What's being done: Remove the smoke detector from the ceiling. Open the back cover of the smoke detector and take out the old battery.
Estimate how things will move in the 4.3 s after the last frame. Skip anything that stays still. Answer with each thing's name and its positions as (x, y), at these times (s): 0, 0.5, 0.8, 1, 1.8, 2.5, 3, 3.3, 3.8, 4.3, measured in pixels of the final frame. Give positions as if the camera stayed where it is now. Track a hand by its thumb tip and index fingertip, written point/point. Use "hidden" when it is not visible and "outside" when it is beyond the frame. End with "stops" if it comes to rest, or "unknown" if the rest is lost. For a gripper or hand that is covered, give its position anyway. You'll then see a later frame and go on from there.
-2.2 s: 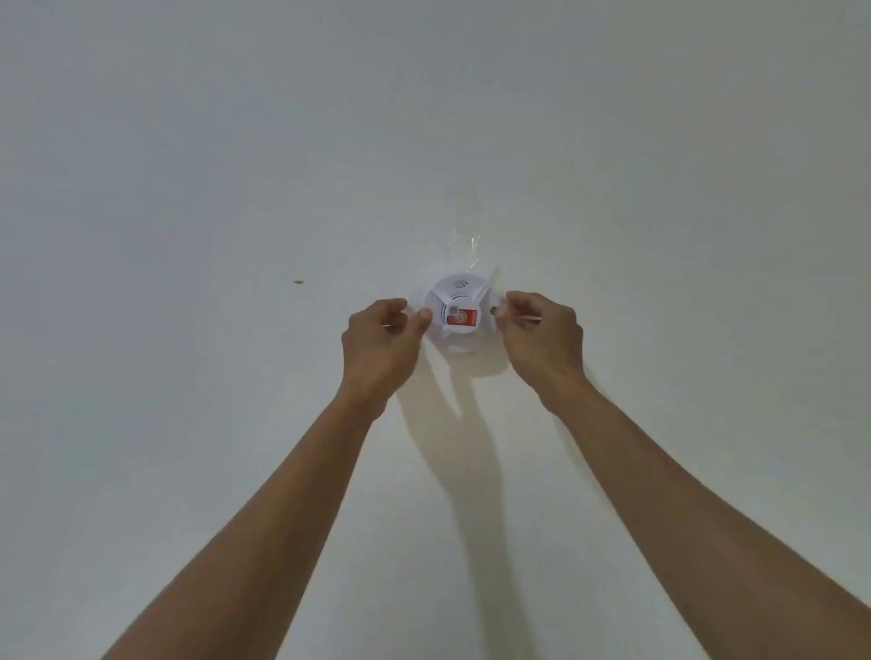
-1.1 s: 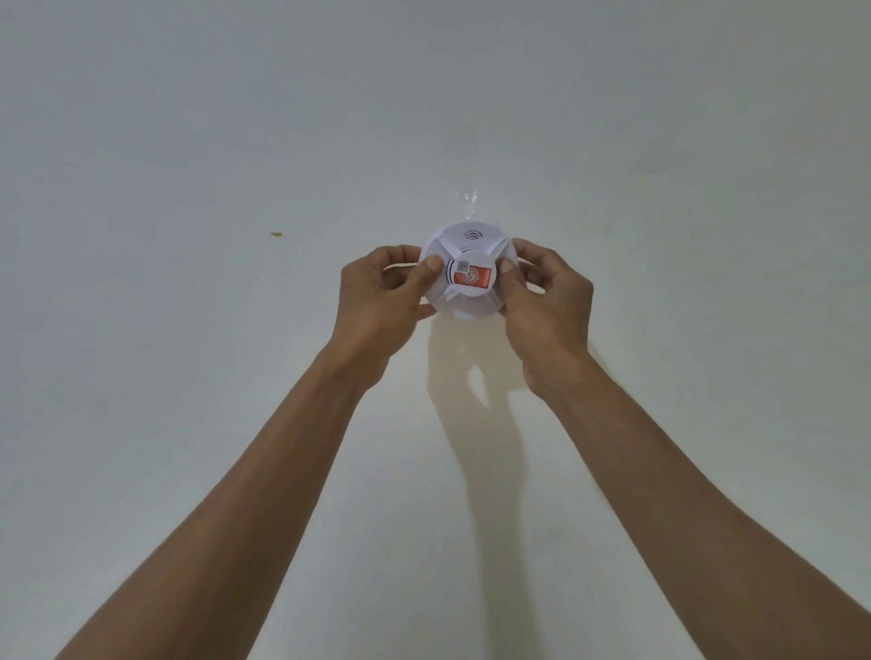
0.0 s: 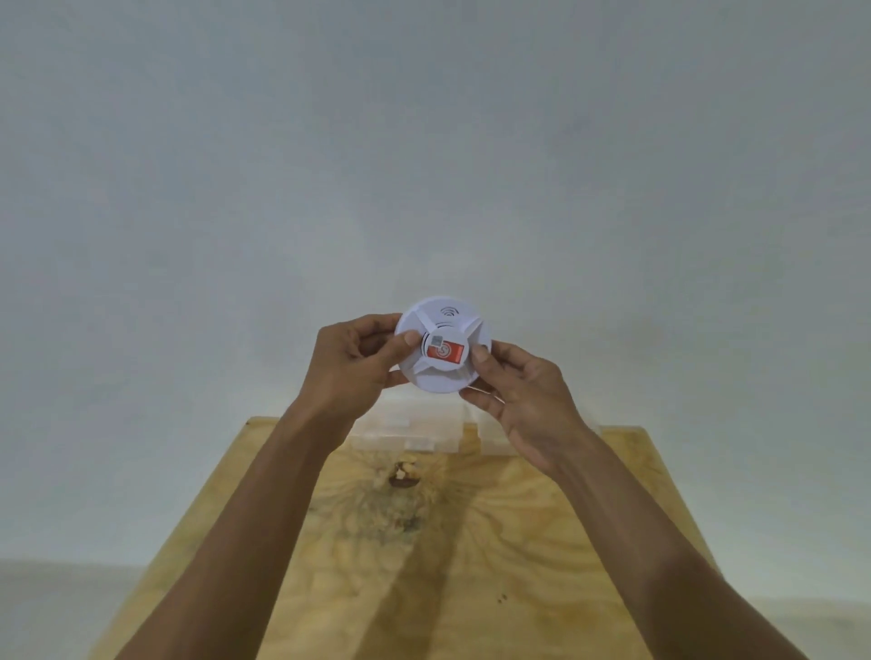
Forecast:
round white smoke detector: (444, 344) (471, 448) (452, 487) (451, 496) (445, 547) stops
white plastic back cover: hidden hidden hidden (455, 496) (440, 542) (438, 539) (440, 540) (438, 540) (512, 504) (516, 517)
left hand: (412, 335)/(416, 325) (451, 424)/(460, 438) (466, 491)/(445, 457) (454, 525)/(431, 458) (438, 594)/(429, 501) (456, 589)/(435, 502) (457, 593)/(440, 511) (454, 596)/(438, 512) (462, 587)/(436, 502) (458, 583)/(433, 503)
right hand: (475, 354)/(466, 350) (499, 467)/(502, 439) (464, 529)/(483, 455) (459, 569)/(480, 463) (444, 615)/(469, 513) (429, 558)/(432, 502) (436, 559)/(425, 499) (450, 570)/(432, 516) (504, 523)/(517, 499) (510, 535)/(523, 517)

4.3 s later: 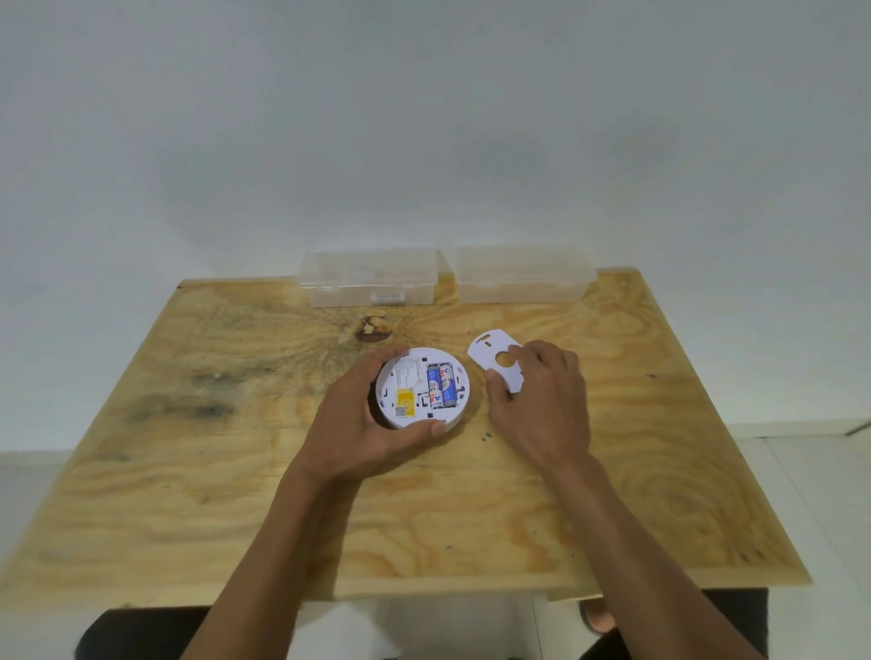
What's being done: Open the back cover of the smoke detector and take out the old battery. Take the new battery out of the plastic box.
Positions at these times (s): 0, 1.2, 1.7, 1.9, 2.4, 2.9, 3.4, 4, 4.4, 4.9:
blue and red battery: (434, 386) (434, 386) (429, 391) (431, 378) (483, 330) hidden hidden hidden hidden hidden
blue and red battery: (448, 385) (448, 385) (448, 385) (448, 385) (448, 385) (446, 395) (446, 397) (469, 365) hidden hidden
left hand: (440, 425)/(408, 350) (441, 423)/(409, 351) (438, 420)/(416, 347) (443, 420)/(416, 350) (439, 423)/(407, 348) (439, 422)/(408, 350) (441, 425)/(408, 351) (437, 427)/(407, 353) (441, 429)/(410, 349) (489, 296)/(481, 246)
right hand: (495, 378)/(507, 361) (457, 396)/(437, 385) (447, 371)/(428, 354) (447, 374)/(429, 349) (467, 323)/(447, 316) (440, 357)/(446, 364) (444, 356)/(452, 364) (476, 326)/(454, 325) (481, 313)/(475, 340) (566, 276)/(568, 307)

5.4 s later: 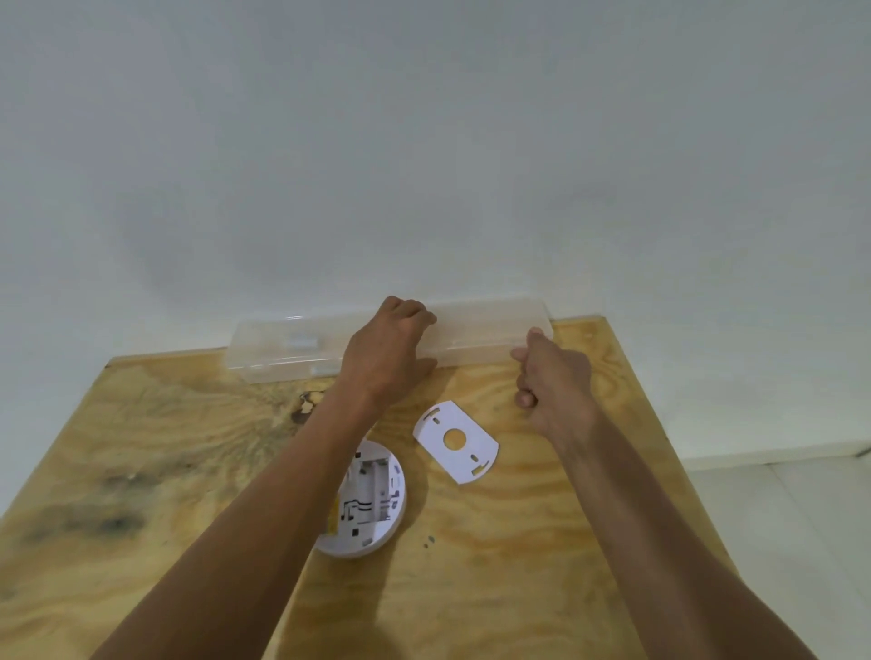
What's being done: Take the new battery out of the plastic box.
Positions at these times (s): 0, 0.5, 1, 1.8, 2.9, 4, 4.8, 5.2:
left hand: (431, 358)/(429, 313) (434, 358)/(429, 315) (433, 361)/(441, 282) (430, 367)/(426, 259) (451, 361)/(424, 277) (442, 353)/(431, 344) (340, 420)/(327, 376) (263, 403)/(243, 360)
right hand: (533, 332)/(511, 353) (455, 344)/(447, 369) (445, 330)/(443, 317) (469, 339)/(466, 334) (514, 283)/(513, 257) (529, 347)/(530, 344) (407, 413)/(406, 388) (332, 374)/(342, 409)

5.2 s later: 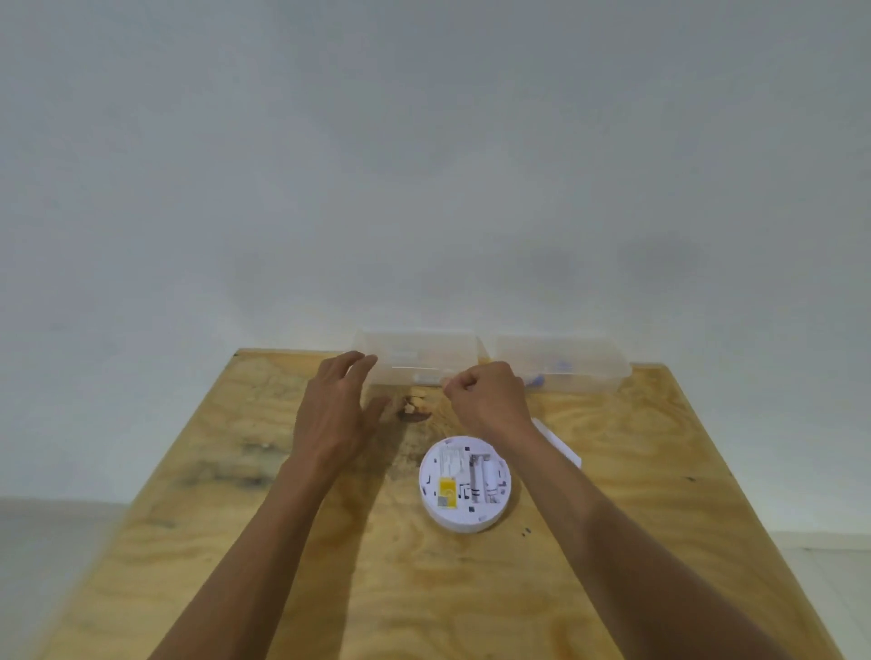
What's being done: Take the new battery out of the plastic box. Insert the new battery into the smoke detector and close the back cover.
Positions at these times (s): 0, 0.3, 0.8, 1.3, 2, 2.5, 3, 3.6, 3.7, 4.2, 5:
silver-white battery: (427, 378) (427, 378) hidden hidden hidden hidden hidden hidden hidden hidden (556, 467)
silver-white battery: (406, 357) (406, 357) (406, 357) hidden hidden hidden hidden hidden hidden hidden (563, 477)
clear plastic lidded box: (415, 358) (416, 357) (416, 357) (412, 346) (415, 339) (416, 342) (418, 346) (415, 357) (415, 356) (417, 356) (416, 363)
left hand: (383, 398)/(369, 360) (375, 380)/(371, 343) (378, 378)/(373, 341) (377, 377)/(366, 313) (387, 375)/(357, 300) (383, 379)/(357, 299) (383, 380)/(356, 301) (385, 381)/(376, 355) (382, 378)/(377, 357) (383, 370)/(381, 351) (441, 450)/(425, 422)
right hand: (449, 379)/(456, 409) (446, 362)/(440, 388) (430, 370)/(426, 369) (378, 340)/(378, 359) (372, 349)/(384, 370) (392, 359)/(419, 375) (409, 323)/(424, 343) (443, 368)/(449, 344) (443, 366)/(449, 347) (458, 356)/(462, 356) (541, 442)/(532, 440)

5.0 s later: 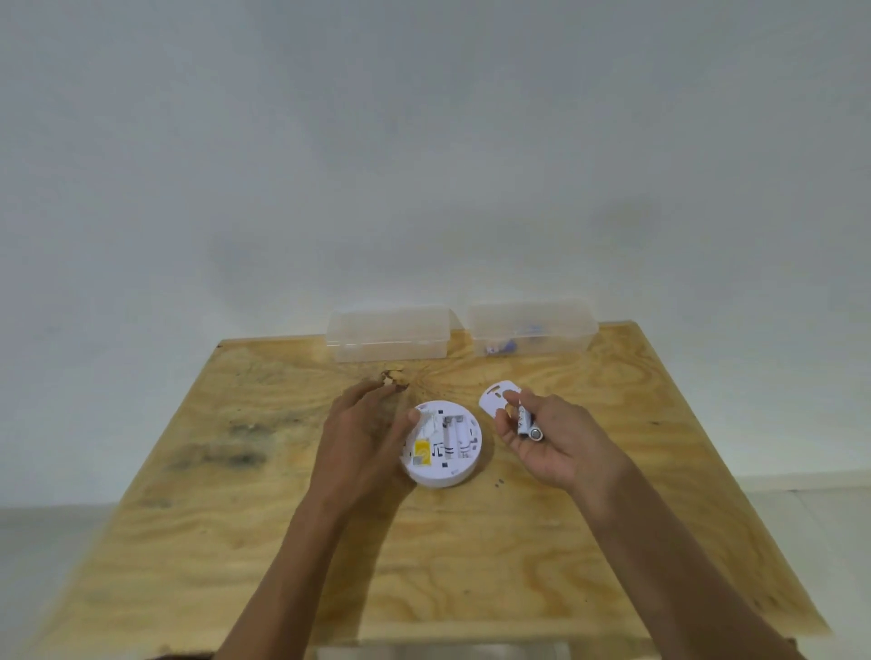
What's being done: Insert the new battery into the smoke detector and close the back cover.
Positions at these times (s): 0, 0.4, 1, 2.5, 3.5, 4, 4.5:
silver-white battery: (524, 420) (502, 409) (448, 438) stops
silver-white battery: (535, 431) (514, 427) hidden (503, 425) (458, 438) stops
left hand: (413, 413)/(399, 389) (452, 473)/(450, 414) (451, 472)/(432, 406) (452, 474)/(425, 406) (456, 475)/(427, 407) (463, 476)/(435, 414) (451, 477)/(425, 405)
right hand: (508, 398)/(500, 397) (517, 381)/(497, 408) (433, 442)/(450, 439) (498, 419)/(486, 396) (459, 422)/(466, 428) (463, 430)/(463, 432) (499, 412)/(532, 396)

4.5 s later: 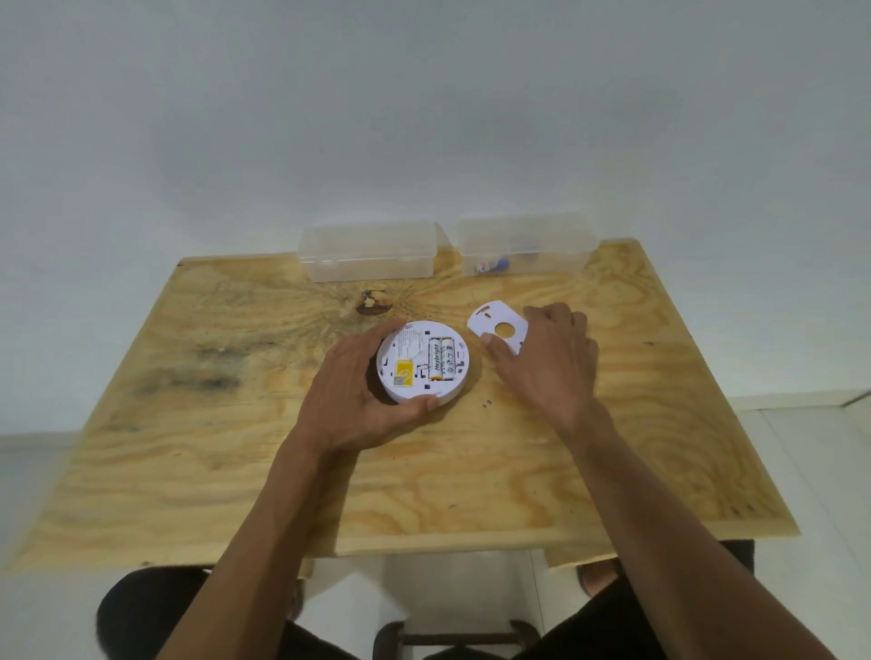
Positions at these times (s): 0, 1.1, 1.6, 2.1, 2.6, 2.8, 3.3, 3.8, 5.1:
white plastic back cover: (502, 328) (420, 345) (414, 349) (412, 357) stops
right hand: (489, 333)/(524, 316) (423, 350)/(425, 316) (418, 375)/(415, 321) (424, 373)/(409, 337) (431, 374)/(420, 317) (432, 377)/(422, 321) (431, 376)/(423, 324) (427, 378)/(414, 336) (417, 381)/(412, 330)

